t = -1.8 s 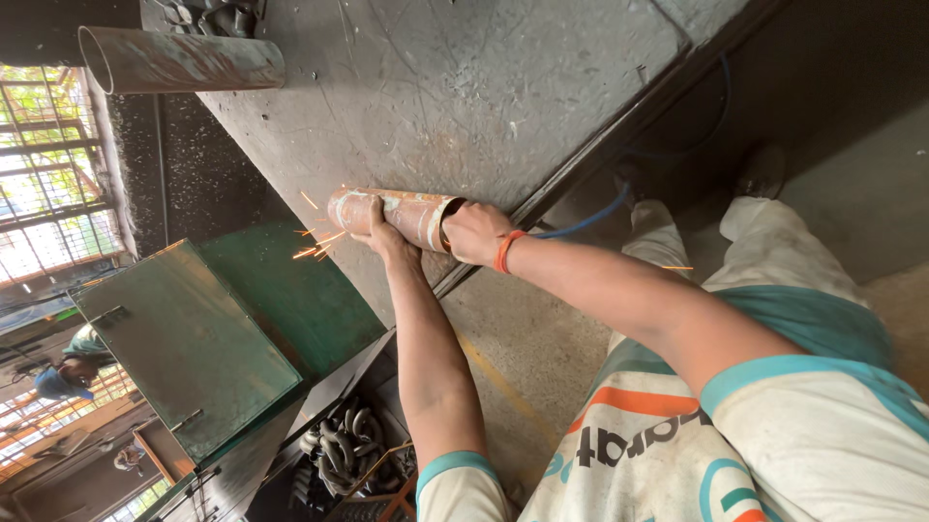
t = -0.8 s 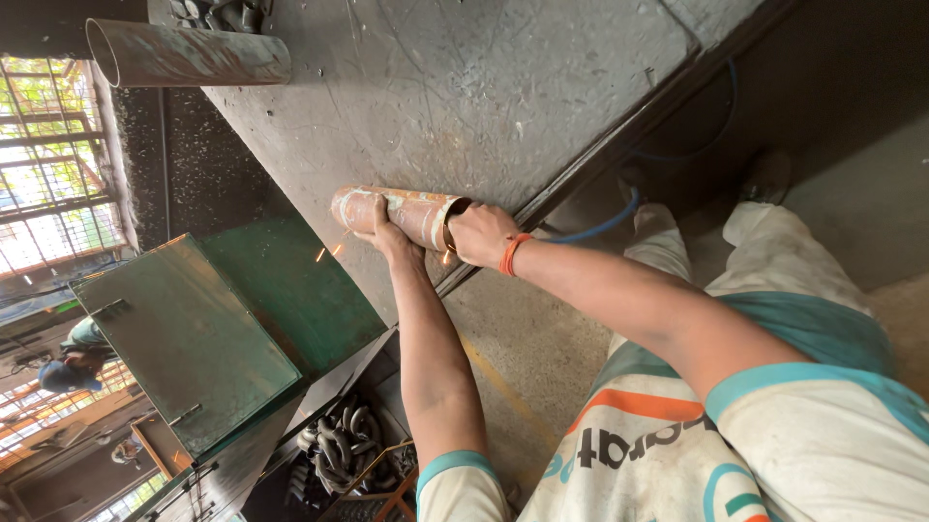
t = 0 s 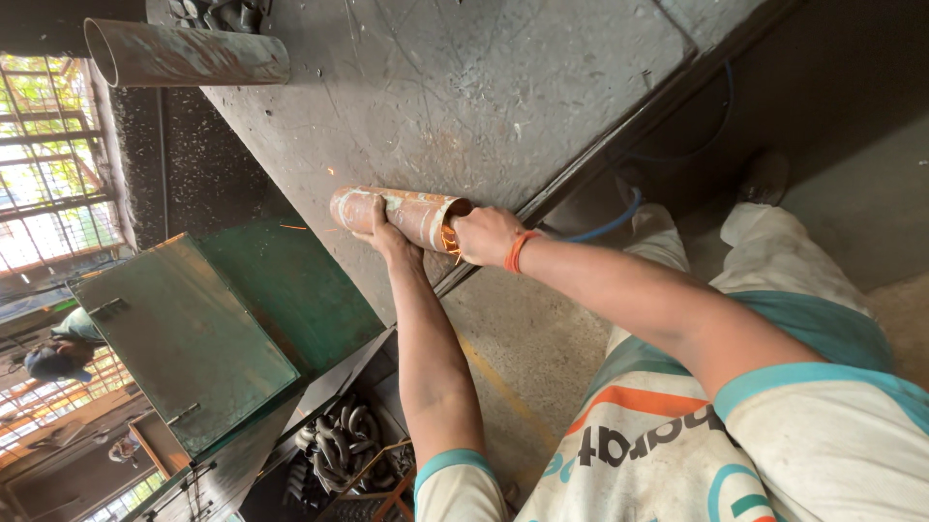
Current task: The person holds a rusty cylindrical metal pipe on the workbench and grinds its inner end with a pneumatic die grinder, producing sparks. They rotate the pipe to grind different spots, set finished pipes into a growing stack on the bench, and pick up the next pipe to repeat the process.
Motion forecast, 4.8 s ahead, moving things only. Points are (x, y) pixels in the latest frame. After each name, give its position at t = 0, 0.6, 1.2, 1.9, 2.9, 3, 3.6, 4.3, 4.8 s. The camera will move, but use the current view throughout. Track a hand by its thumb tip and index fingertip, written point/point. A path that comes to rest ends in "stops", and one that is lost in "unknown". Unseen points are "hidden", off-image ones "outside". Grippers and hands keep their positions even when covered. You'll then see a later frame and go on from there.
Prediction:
rusty pipe with white bands: (399, 218) (400, 218) (401, 219) (401, 217) (421, 210) (426, 208) (369, 96) (242, 1) (253, 2)
pneumatic die grinder with pink wheel: hidden hidden hidden hidden (475, 221) (485, 215) outside (596, 6) outside
left hand: (379, 199)/(351, 219) (379, 201)/(351, 217) (380, 202)/(352, 225) (381, 202)/(354, 226) (395, 197)/(359, 218) (398, 193)/(365, 219) (339, 85)/(281, 113) outside/(191, 37) outside
right hand: (469, 238)/(469, 235) (467, 235)/(468, 234) (465, 235)/(466, 237) (468, 240)/(472, 240) (476, 230)/(486, 225) (482, 232)/(483, 216) (575, 35)/outside (586, 44)/outside (576, 31)/outside

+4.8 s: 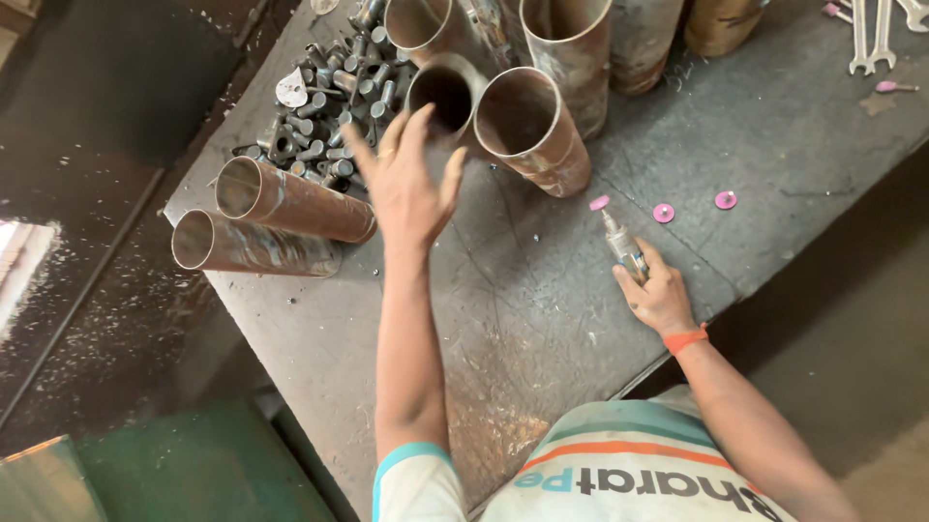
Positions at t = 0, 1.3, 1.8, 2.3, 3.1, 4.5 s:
rusty pipe with pale blue paint: (450, 101) (414, 409) (431, 395) (414, 410) stops
pneumatic die grinder with pink wheel: (623, 246) (607, 244) (637, 399) (587, 438) hidden hidden
left hand: (459, 153)/(424, 111) (457, 417)/(389, 429) (436, 370)/(371, 391) (418, 385)/(365, 425) (415, 391)/(362, 407) (413, 389)/(366, 402)
right hand: (617, 268)/(635, 239) (605, 271)/(610, 241) (665, 423)/(639, 387) (604, 461)/(577, 418) (520, 444)/(514, 443) (505, 442)/(502, 445)

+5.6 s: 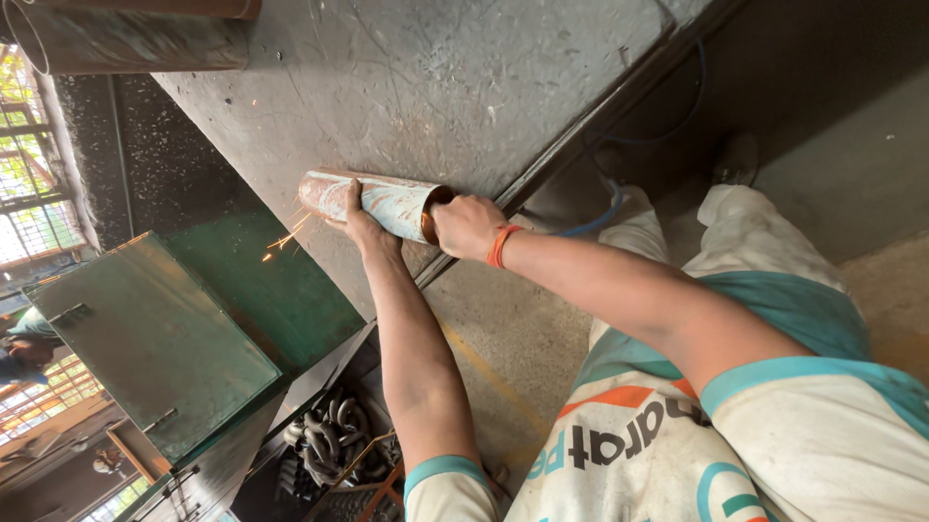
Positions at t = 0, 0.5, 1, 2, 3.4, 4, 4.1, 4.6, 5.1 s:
rusty pipe with pale blue paint: (374, 204) (376, 204) (376, 202) (377, 201) (381, 201) (388, 197) (389, 197) (409, 192) (364, 75)
pneumatic die grinder with pink wheel: hidden hidden hidden hidden hidden hidden hidden (493, 202) outside
left hand: (355, 184)/(317, 200) (358, 183)/(320, 203) (359, 182)/(320, 198) (360, 182)/(323, 207) (362, 182)/(322, 203) (366, 177)/(330, 206) (366, 175)/(325, 200) (378, 178)/(350, 198) (335, 61)/(281, 69)
right hand: (444, 229)/(449, 230) (450, 227)/(452, 229) (447, 228)/(451, 230) (444, 225)/(452, 225) (448, 222)/(455, 225) (455, 216)/(462, 217) (452, 217)/(463, 218) (514, 222)/(497, 182) (551, 5)/outside

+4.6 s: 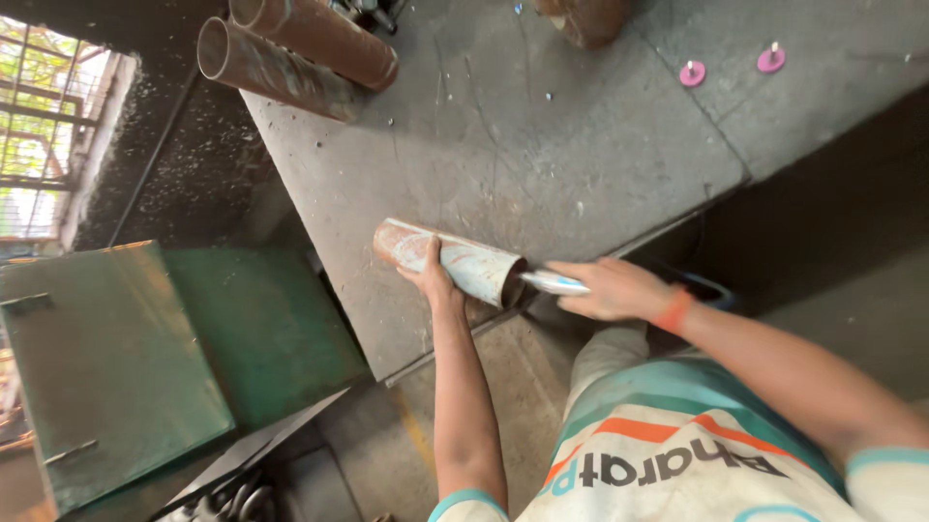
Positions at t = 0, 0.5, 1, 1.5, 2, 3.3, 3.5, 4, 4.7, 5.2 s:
rusty pipe with pale blue paint: (450, 262) (444, 155) (345, 70) (356, 72) stops
rusty pipe with white end: (584, 19) (584, 19) (584, 19) (584, 19) (479, 163) (426, 209) (435, 239) (419, 268) (411, 265) (412, 263)
pneumatic die grinder with pink wheel: (552, 283) (653, 127) (655, 135) (656, 136) (663, 127) (655, 133) (646, 134) (601, 273) (519, 296) (484, 283)
left hand: (438, 241)/(398, 254) (444, 138)/(388, 133) (377, 65)/(304, 88) outside (452, 234)/(447, 227) (469, 222)/(452, 156) (473, 263)/(475, 221) (410, 250)/(373, 242) (420, 238)/(362, 257) (422, 236)/(365, 255)
right hand: (570, 304)/(557, 267) (640, 144)/(663, 121) (646, 158)/(670, 132) (644, 159)/(670, 136) (650, 151)/(673, 126) (644, 157)/(664, 127) (635, 154)/(655, 121) (615, 294)/(605, 258) (529, 314)/(518, 283) (496, 297)/(491, 297)

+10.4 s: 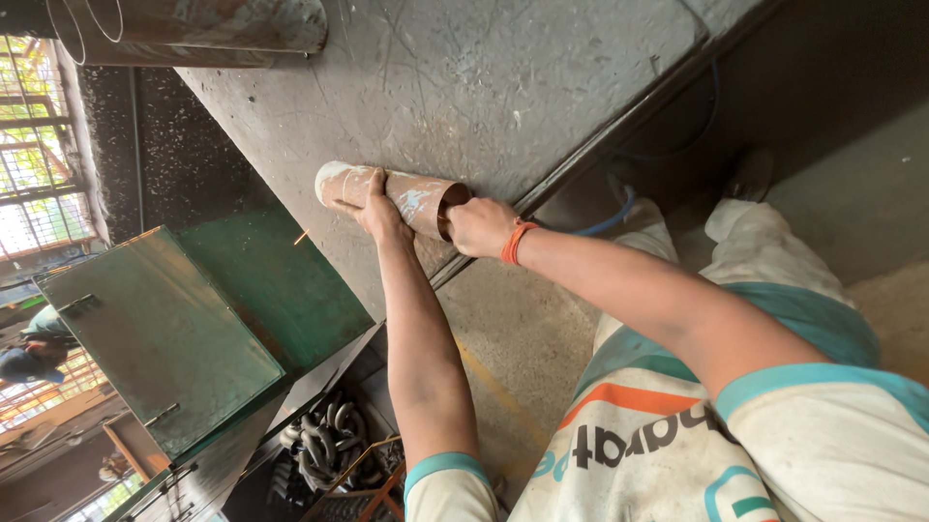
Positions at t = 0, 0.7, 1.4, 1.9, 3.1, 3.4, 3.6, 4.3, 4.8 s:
rusty pipe with white end: (392, 199) (393, 199) (405, 196) (404, 172) (198, 82) stops
whitish pipe with rust marks: hidden hidden hidden outside outside outside outside (388, 161) (393, 188)
pneumatic die grinder with pink wheel: hidden hidden (480, 209) outside outside outside outside outside (561, 189)
left hand: (382, 173)/(331, 199) (386, 174)/(334, 199) (396, 170)/(343, 202) (367, 152)/(341, 175) outside outside (389, 49)/(379, 38) (379, 210)/(331, 216) (386, 170)/(356, 202)
right hand: (465, 226)/(467, 228) (459, 221)/(464, 224) (479, 221)/(482, 205) (587, 27)/outside (580, 22)/outside (585, 12)/outside (592, 7)/outside (589, 6)/outside (577, 208)/(568, 171)

